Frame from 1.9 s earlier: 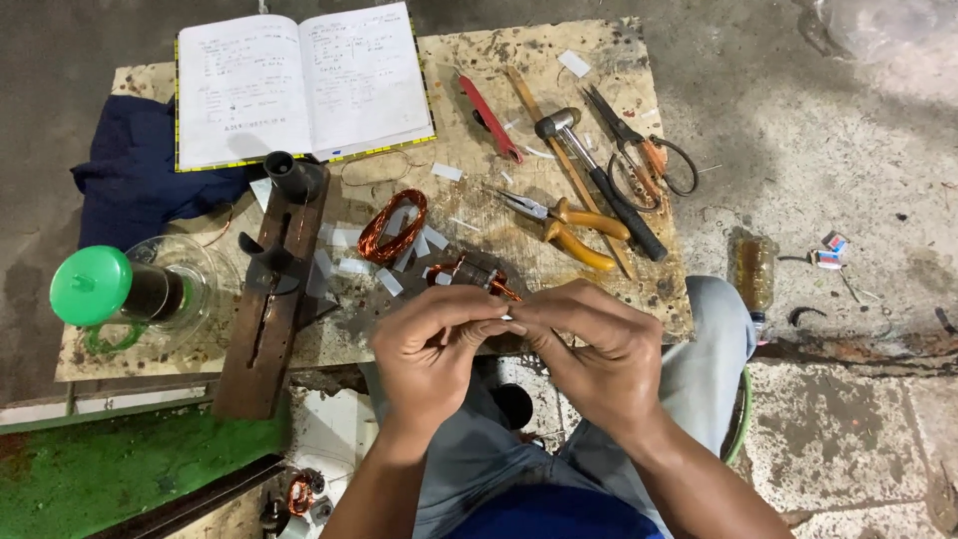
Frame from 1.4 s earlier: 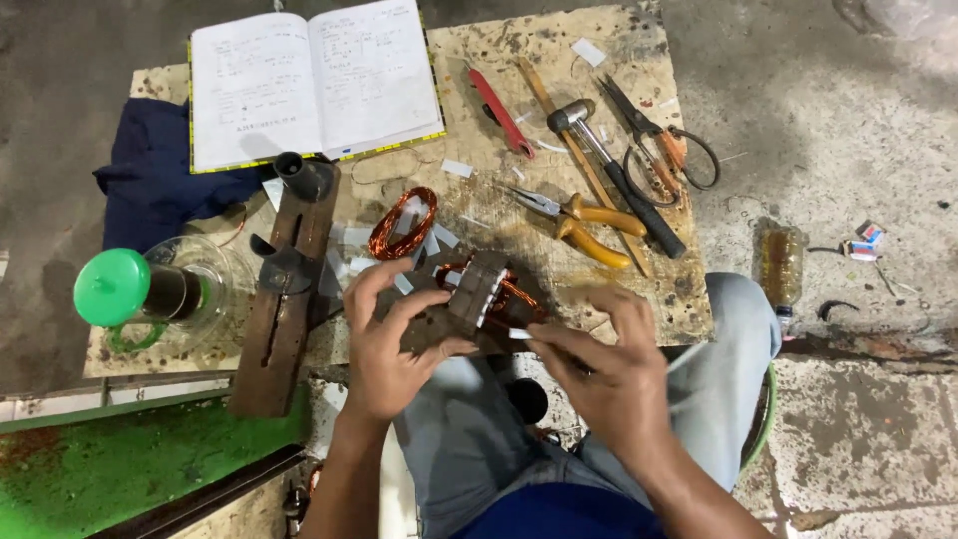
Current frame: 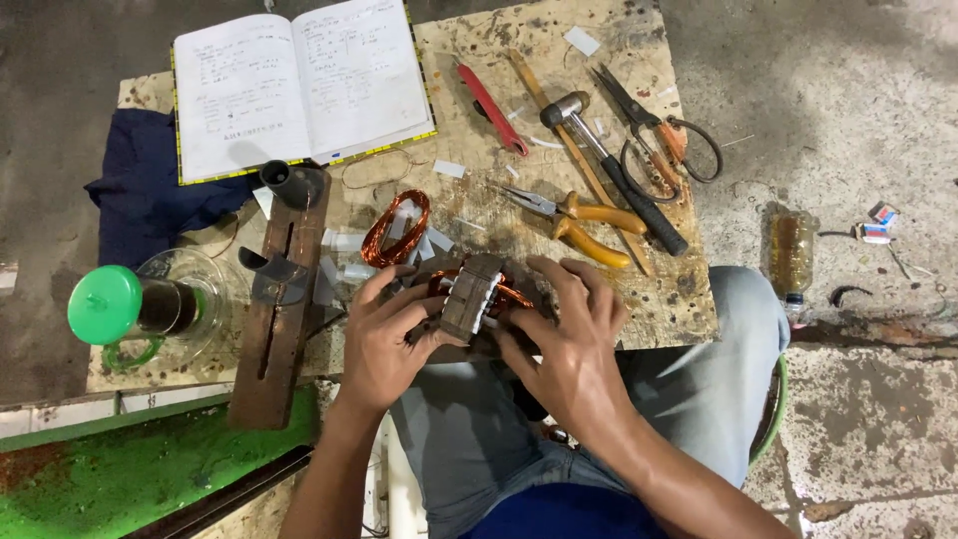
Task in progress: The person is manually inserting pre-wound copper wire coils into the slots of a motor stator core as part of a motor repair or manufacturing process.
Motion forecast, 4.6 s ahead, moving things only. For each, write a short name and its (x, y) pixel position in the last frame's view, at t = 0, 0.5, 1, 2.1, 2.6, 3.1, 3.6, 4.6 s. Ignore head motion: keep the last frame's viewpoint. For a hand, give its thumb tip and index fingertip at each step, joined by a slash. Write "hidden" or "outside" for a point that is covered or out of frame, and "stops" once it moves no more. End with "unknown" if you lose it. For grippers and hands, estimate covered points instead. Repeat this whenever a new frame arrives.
left hand: (464, 331)/(443, 305) (462, 331)/(442, 309) (465, 341)/(446, 310) (468, 338)/(446, 280) (420, 295)/(434, 273) (420, 294)/(434, 272) (419, 296)/(429, 272) (471, 342)/(429, 263)
right hand: (509, 334)/(515, 328) (514, 334)/(513, 329) (511, 360)/(494, 321) (507, 333)/(499, 309) (523, 304)/(510, 291) (523, 300)/(510, 286) (530, 288)/(527, 278) (524, 357)/(515, 309)

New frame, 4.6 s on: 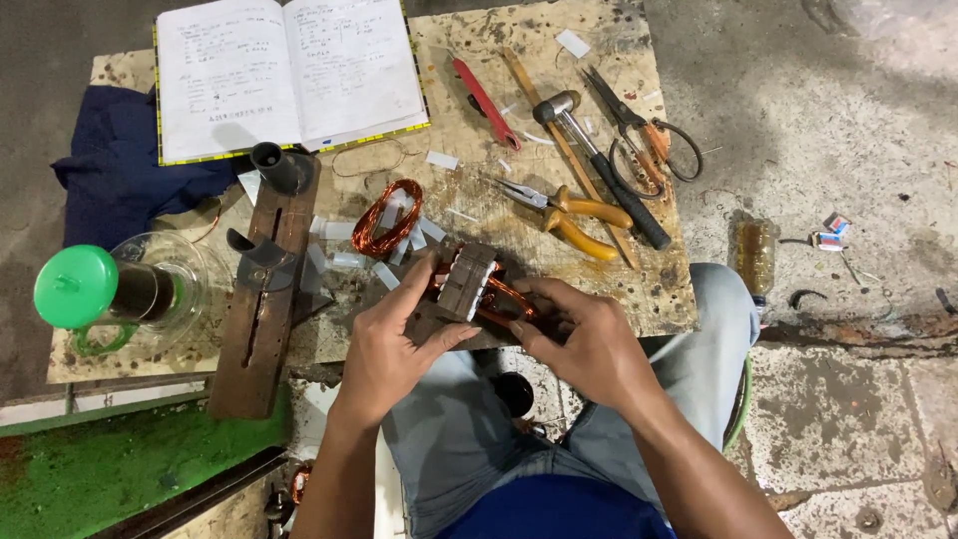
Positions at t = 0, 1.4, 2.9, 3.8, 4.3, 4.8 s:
stator core with copper coil: (467, 281) (466, 284) (468, 282) (500, 264) (465, 287) (466, 292)
left hand: (469, 326)/(428, 247) (465, 328)/(432, 253) (477, 331)/(416, 288) (504, 289)/(487, 246) (446, 311)/(428, 272) (449, 316)/(438, 271)
right hand: (522, 340)/(513, 294) (522, 287)/(511, 276) (541, 281)/(522, 264) (537, 324)/(538, 285) (524, 305)/(497, 262) (525, 295)/(491, 256)

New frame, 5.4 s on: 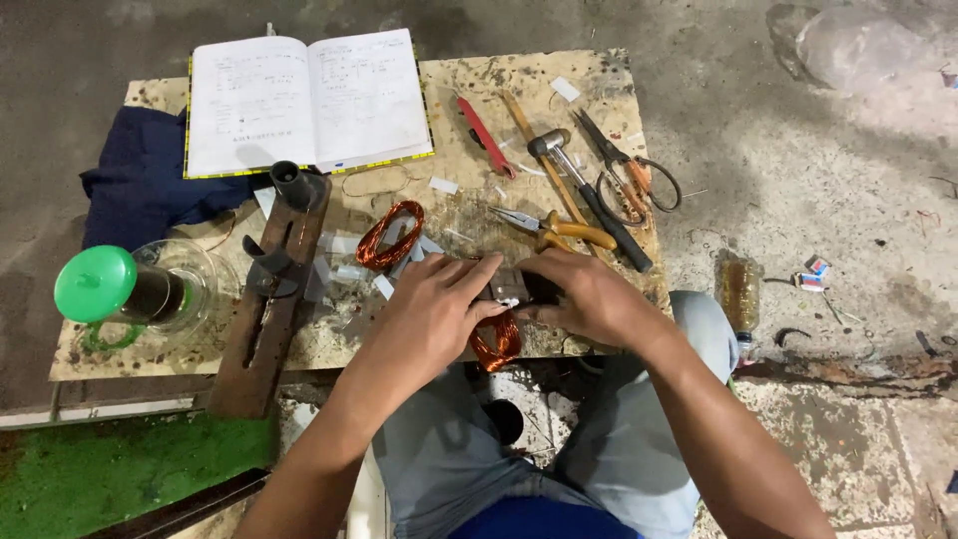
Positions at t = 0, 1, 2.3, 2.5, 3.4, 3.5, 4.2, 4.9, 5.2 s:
stator core with copper coil: (501, 290) (468, 300) (458, 310) (461, 311) (461, 321) (462, 319) (466, 316) stops
left hand: (505, 307)/(507, 257) (467, 328)/(446, 285) (451, 373)/(452, 276) (432, 293)/(448, 272) (431, 327)/(447, 288) (429, 328)/(443, 282) (449, 314)/(461, 269) (435, 305)/(452, 298) (433, 305)/(452, 293)
right hand: (537, 313)/(514, 267) (529, 352)/(527, 328) (529, 360)/(531, 337) (526, 363)/(498, 376) (523, 366)/(492, 342) (523, 367)/(486, 347) (536, 355)/(500, 353) (528, 350)/(501, 376) (521, 340)/(508, 374)

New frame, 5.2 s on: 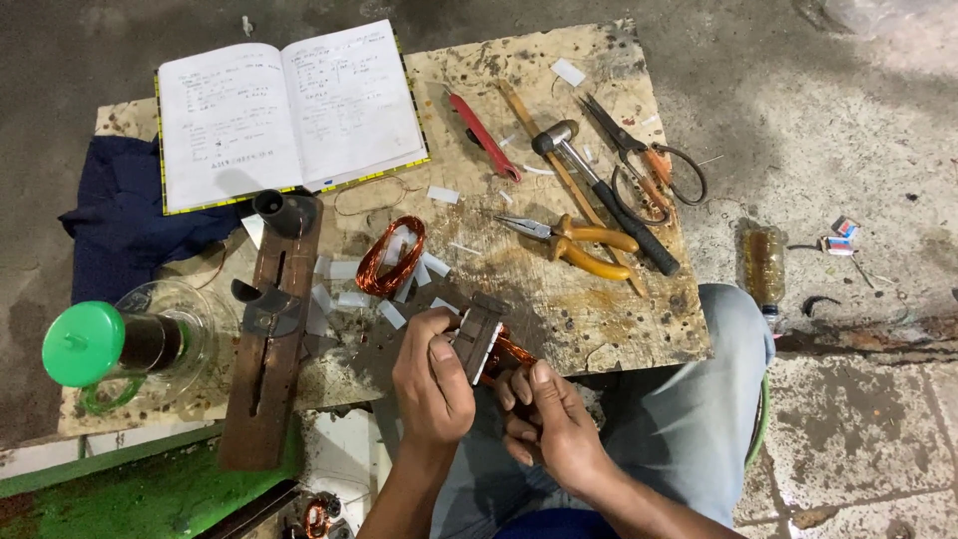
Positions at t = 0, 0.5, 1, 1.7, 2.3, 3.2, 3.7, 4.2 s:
right hand: (538, 365)/(526, 401) (532, 362)/(525, 403) (521, 355)/(521, 396) (503, 351)/(508, 401) (498, 341)/(507, 390) (527, 368)/(488, 370) (524, 386)/(495, 388) (532, 374)/(497, 387)

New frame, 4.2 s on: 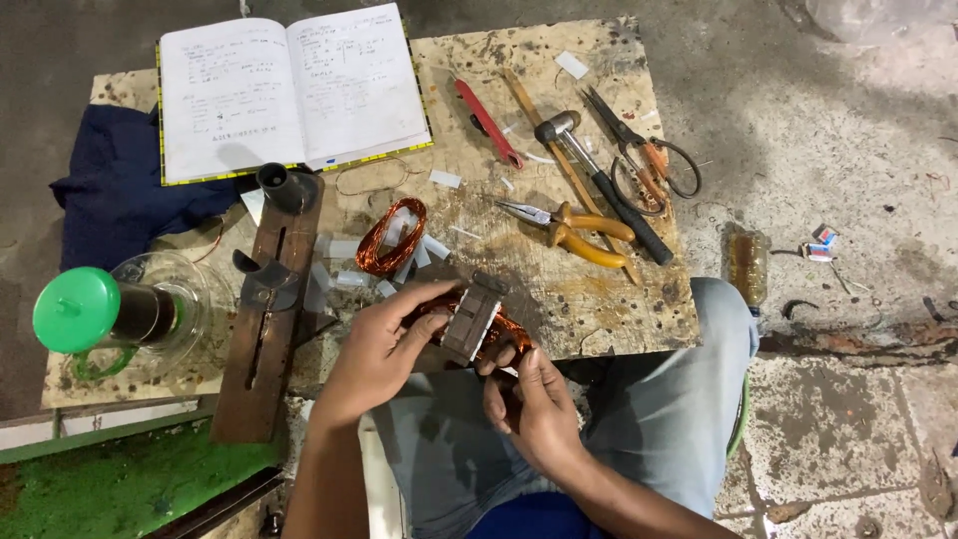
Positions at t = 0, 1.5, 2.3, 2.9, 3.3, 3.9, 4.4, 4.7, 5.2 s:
left hand: (443, 319)/(456, 284) (466, 323)/(462, 289) (463, 320)/(459, 287) (416, 306)/(432, 271) (424, 340)/(435, 281) (415, 331)/(441, 284) (413, 325)/(439, 285) (428, 318)/(453, 283) (414, 349)/(437, 277)
right hand: (530, 354)/(495, 366) (517, 337)/(498, 370) (513, 325)/(506, 359) (504, 348)/(518, 307) (502, 344)/(523, 315) (509, 341)/(517, 314) (512, 341)/(513, 319) (499, 339)/(508, 310) (547, 402)/(551, 386)

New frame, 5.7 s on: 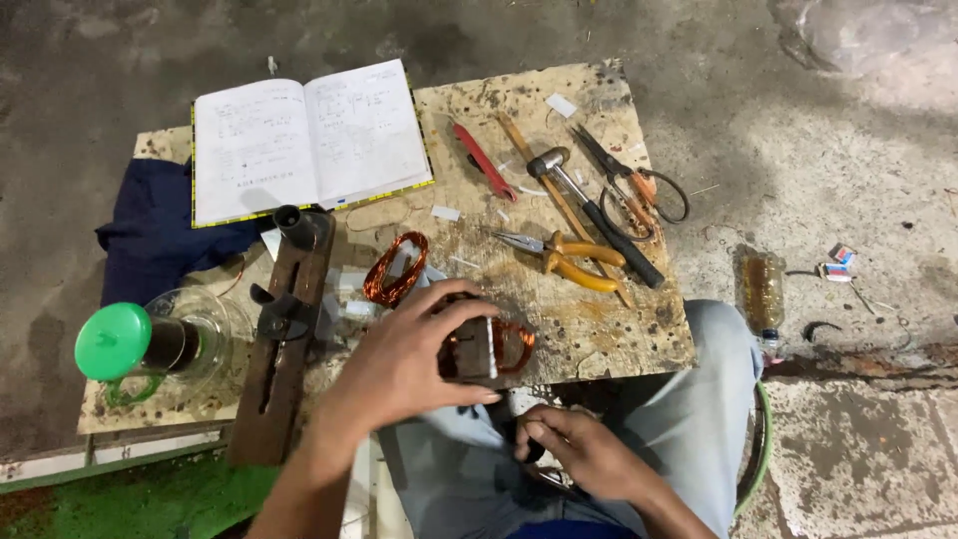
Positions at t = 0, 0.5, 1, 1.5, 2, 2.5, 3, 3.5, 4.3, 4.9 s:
stator core with copper coil: (474, 347) (491, 332) (499, 330) (506, 326) (510, 328) (503, 326) (507, 326) (504, 327) (497, 346) (497, 345)
left hand: (491, 407)/(494, 313) (512, 342)/(464, 318) (512, 394)/(521, 362) (516, 379)/(496, 363) (535, 388)/(501, 366) (522, 386)/(498, 371) (521, 379)/(494, 372) (532, 400)/(496, 375) (546, 378)/(457, 294) (472, 359)/(467, 292)
right hand: (527, 424)/(519, 448) (588, 343)/(609, 283) (533, 386)/(514, 377) (542, 370)/(510, 379) (540, 368)/(517, 380) (534, 376)/(510, 384) (546, 380)/(506, 374) (516, 382)/(517, 386) (566, 388)/(542, 358) (533, 327)/(532, 312)

